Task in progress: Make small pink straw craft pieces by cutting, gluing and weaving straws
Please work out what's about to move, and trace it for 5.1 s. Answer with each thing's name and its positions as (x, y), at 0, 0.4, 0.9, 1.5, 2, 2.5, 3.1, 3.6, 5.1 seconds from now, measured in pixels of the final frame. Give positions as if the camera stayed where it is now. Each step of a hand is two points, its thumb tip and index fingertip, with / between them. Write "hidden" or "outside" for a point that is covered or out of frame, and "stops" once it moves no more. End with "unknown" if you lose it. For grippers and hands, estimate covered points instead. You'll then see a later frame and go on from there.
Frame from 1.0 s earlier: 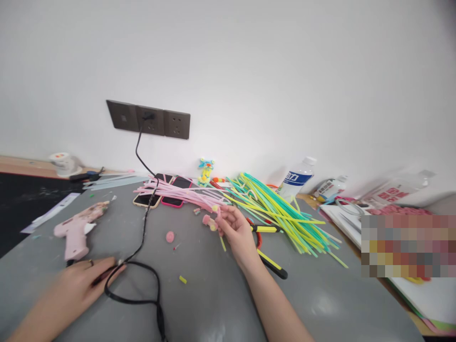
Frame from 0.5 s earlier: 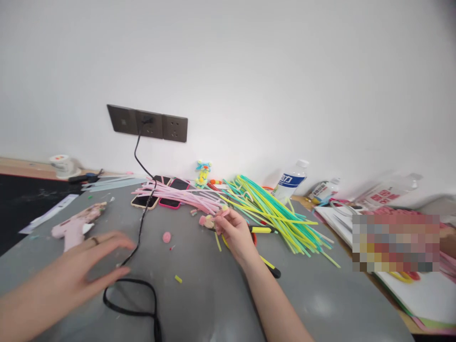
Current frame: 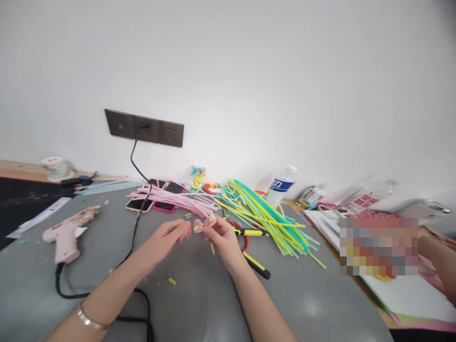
pink craft piece with beige stem: (199, 226) (198, 225) (200, 226) (194, 224) (197, 225) (196, 209) (197, 213) stops
left hand: (192, 223)/(184, 240) (178, 208)/(167, 226) (139, 251)/(138, 253) (191, 227)/(191, 215) (184, 214)/(180, 215) (191, 204)/(192, 201) (190, 209)/(192, 206) (191, 209)/(193, 208) (196, 218)/(197, 220)
right hand: (202, 227)/(207, 230) (206, 222)/(210, 226) (218, 215)/(221, 219) (199, 222)/(200, 223) (195, 225)/(196, 218) (197, 212)/(203, 200) (195, 218)/(196, 211) (193, 219)/(193, 210) (197, 214)/(197, 210)

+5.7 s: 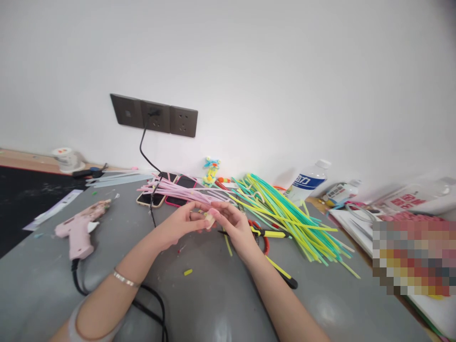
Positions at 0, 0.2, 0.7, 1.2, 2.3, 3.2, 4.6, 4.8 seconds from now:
pink craft piece with beige stem: (211, 218) (207, 213) (185, 189) (207, 210) (210, 212) (205, 235) stops
small pink coiled disc: (175, 241) (175, 241) (203, 221) (232, 201) (220, 210) (227, 204) (211, 211) (211, 212)
left hand: (216, 221)/(212, 213) (211, 215)/(207, 208) (191, 192)/(188, 187) (209, 212)/(210, 208) (210, 214)/(210, 212) (208, 231)/(210, 223) (213, 212)/(209, 217) (211, 212)/(208, 218)
right hand: (214, 213)/(211, 205) (216, 211)/(213, 203) (174, 241)/(171, 239) (228, 200)/(228, 198) (219, 208)/(217, 208) (229, 201)/(222, 195) (209, 212)/(214, 207) (210, 214)/(212, 208)

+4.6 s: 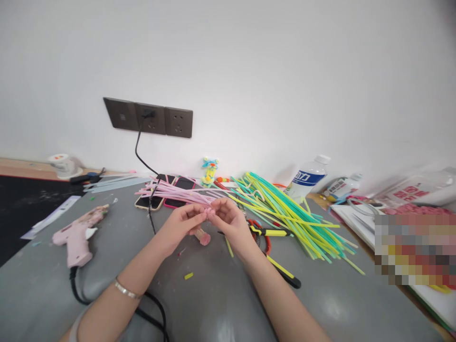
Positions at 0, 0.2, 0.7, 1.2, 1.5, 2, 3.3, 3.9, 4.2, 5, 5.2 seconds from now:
left hand: (211, 213)/(208, 218) (210, 213)/(207, 220) (209, 214)/(208, 220) (210, 215)/(210, 220) (209, 214)/(209, 220) (206, 208)/(204, 214) (205, 203)/(204, 212) (211, 211)/(205, 205) (211, 212)/(208, 211) (212, 214)/(210, 221) (209, 210)/(209, 215)
right hand: (208, 214)/(212, 208) (209, 215)/(211, 209) (210, 216)/(209, 210) (208, 216)/(206, 213) (208, 218)/(203, 212) (209, 213)/(211, 214) (209, 215)/(210, 216) (214, 207)/(214, 211) (209, 210)/(210, 214) (213, 212)/(214, 218) (210, 213)/(213, 221)

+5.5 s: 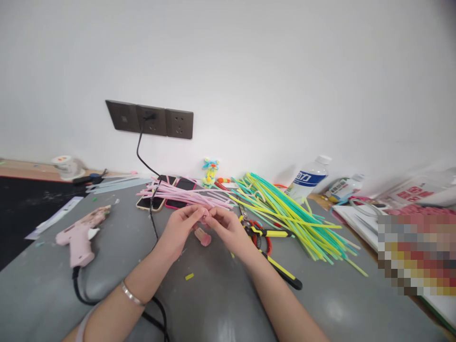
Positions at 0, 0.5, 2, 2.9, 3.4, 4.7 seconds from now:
small pink coiled disc: (206, 216) (215, 220) (212, 211) (206, 216) (206, 214) (211, 216)
left hand: (208, 209)/(208, 213) (215, 219)/(215, 222) (208, 209)/(212, 215) (206, 208)/(205, 216) (206, 208)/(209, 212) (211, 212)/(217, 217)
right hand: (205, 215)/(205, 224) (212, 219)/(219, 227) (213, 210)/(212, 218) (206, 217)/(205, 226) (210, 212)/(209, 217) (210, 217)/(204, 214)

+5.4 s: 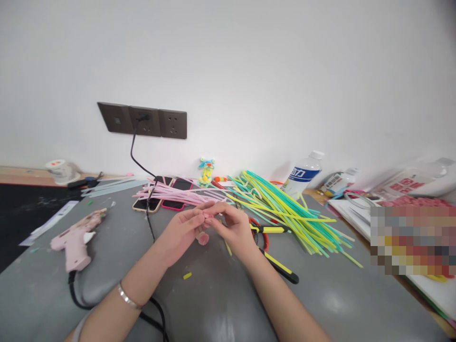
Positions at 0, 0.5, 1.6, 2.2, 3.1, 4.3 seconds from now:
left hand: (207, 213)/(211, 223) (209, 212)/(214, 216) (205, 214)/(204, 214) (205, 212)/(207, 215) (212, 217)/(214, 223) (201, 208)/(203, 213)
right hand: (206, 218)/(203, 217) (206, 215)/(204, 211) (206, 215)/(206, 215) (206, 215)/(201, 207) (213, 211)/(209, 216) (203, 216)/(204, 216)

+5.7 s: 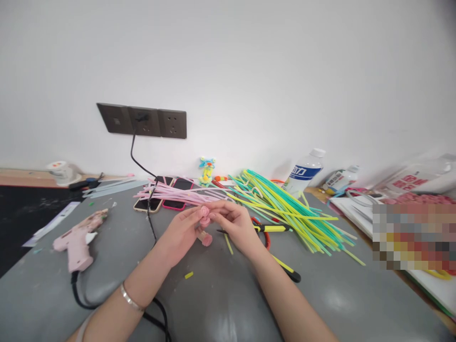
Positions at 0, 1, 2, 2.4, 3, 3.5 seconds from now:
small pink coiled disc: (204, 216) (206, 222) (205, 221) (204, 222) (209, 217) (217, 212)
left hand: (208, 208)/(206, 222) (207, 213)/(202, 231) (210, 215)/(204, 231) (210, 215)/(203, 231) (208, 213)/(210, 218) (202, 242)/(210, 235)
right hand: (209, 214)/(204, 209) (207, 221)/(204, 215) (206, 219)/(203, 217) (204, 220)/(202, 216) (208, 218)/(205, 211) (215, 213)/(215, 208)

